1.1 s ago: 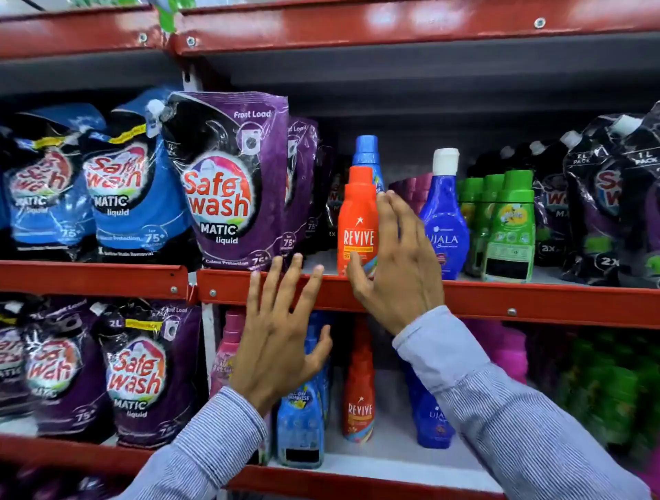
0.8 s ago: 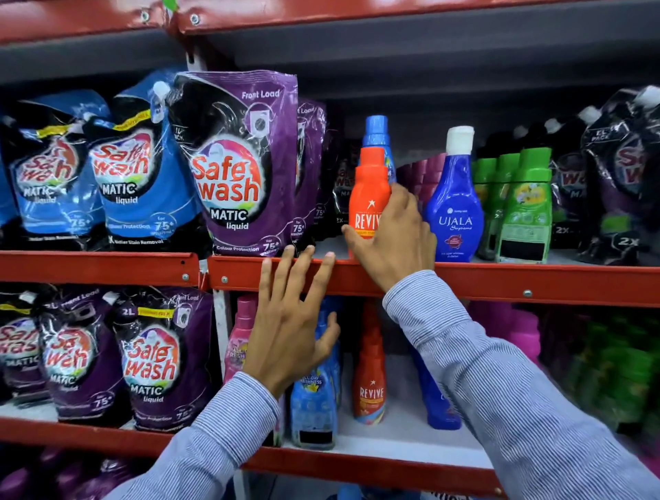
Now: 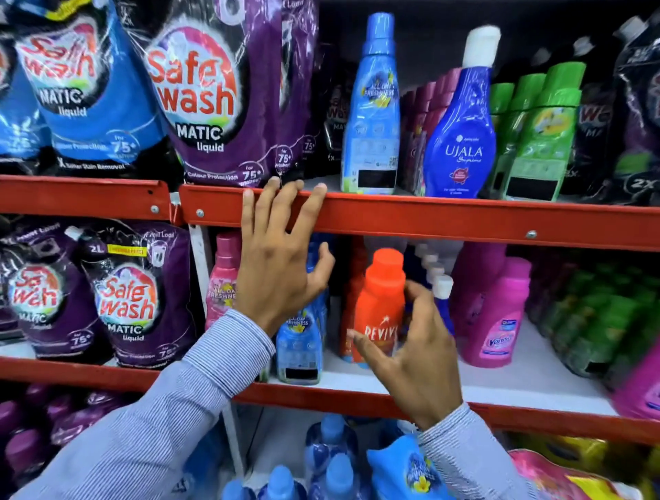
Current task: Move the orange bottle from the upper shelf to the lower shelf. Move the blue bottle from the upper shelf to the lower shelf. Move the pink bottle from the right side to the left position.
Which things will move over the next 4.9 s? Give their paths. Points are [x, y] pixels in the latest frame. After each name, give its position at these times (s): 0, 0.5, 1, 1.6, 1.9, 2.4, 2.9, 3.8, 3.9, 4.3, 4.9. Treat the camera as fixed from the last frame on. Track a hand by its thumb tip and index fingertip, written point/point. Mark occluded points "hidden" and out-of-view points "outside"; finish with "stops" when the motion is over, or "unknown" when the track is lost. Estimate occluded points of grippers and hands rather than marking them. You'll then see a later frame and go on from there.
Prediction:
orange Revive bottle: [378, 306] [354, 334] [357, 348] stops
dark blue Ujala bottle with white cap: [463, 126] [463, 126] [463, 126] [463, 126] [465, 121] [556, 122] [460, 323] [431, 347] stops
pink Vanish bottle: [642, 387] [642, 387] [642, 387] [642, 387] [642, 387] [642, 387] [642, 387] [642, 387] [642, 387] [642, 387] outside
left hand: [320, 243]/[313, 184] [319, 242]/[313, 184] [319, 245]/[313, 185] [402, 247]/[398, 177] [394, 251]/[400, 180] [397, 247]/[400, 182] [396, 245]/[396, 183] [428, 281]/[423, 210] [473, 327]/[477, 261] [527, 467]/[526, 388] [505, 474]/[505, 404]
right hand: [352, 332]/[398, 283] [333, 355]/[370, 321] [346, 342]/[386, 309] [443, 166]/[523, 96] [422, 164]/[507, 88] [497, 164]/[623, 89] [430, 344]/[480, 301] [452, 373]/[491, 328] [481, 383]/[518, 337] [601, 398]/outside [631, 379]/outside

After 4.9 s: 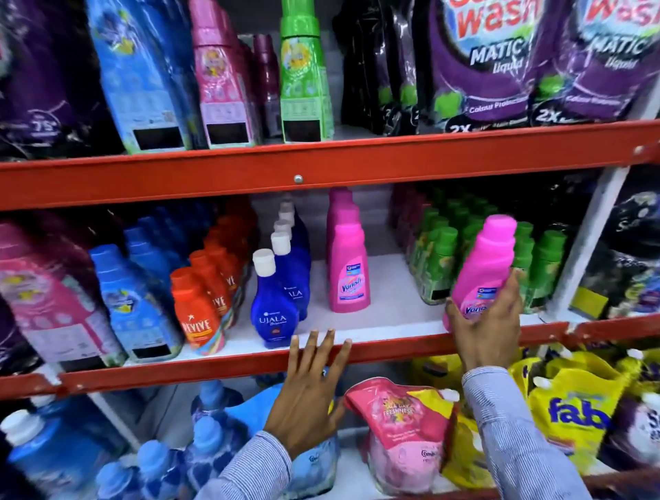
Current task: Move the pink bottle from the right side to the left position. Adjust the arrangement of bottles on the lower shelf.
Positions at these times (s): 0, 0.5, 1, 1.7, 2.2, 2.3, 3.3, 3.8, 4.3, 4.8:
pink Vanish bottle: [484, 271] [369, 272] [356, 278] stops
left hand: [342, 402]/[346, 342] [329, 396]/[333, 340] [327, 398]/[331, 344] [182, 356]/[172, 329] [190, 349]/[179, 317] [190, 349]/[181, 316] [236, 349]/[235, 319] [252, 359]/[263, 314] [262, 350]/[265, 309] [344, 346]/[333, 305]
right hand: [448, 300]/[518, 270] [344, 305]/[394, 263] [332, 309]/[381, 268] [220, 336]/[217, 308] [222, 338]/[212, 313] [223, 339]/[213, 313] [292, 338]/[286, 319] [299, 339]/[304, 305] [307, 338]/[308, 305] [381, 322]/[391, 295]

